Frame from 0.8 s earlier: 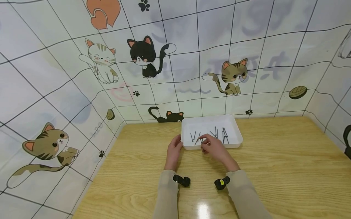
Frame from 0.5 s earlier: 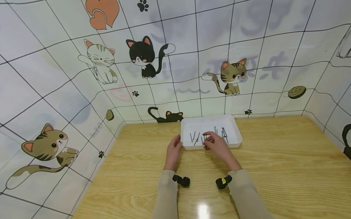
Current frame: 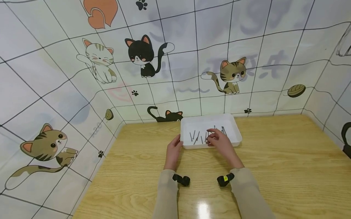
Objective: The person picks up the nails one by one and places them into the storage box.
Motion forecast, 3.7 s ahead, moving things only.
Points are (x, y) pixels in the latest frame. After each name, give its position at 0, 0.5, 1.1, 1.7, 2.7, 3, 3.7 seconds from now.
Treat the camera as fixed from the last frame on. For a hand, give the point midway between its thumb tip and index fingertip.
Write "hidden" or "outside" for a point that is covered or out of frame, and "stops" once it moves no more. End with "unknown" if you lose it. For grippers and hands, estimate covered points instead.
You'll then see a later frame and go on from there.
dark metal nail: (208, 134) (208, 128) (205, 125) (205, 129) (204, 131) stops
right hand: (210, 134) (209, 127) (205, 124) (205, 127) stops

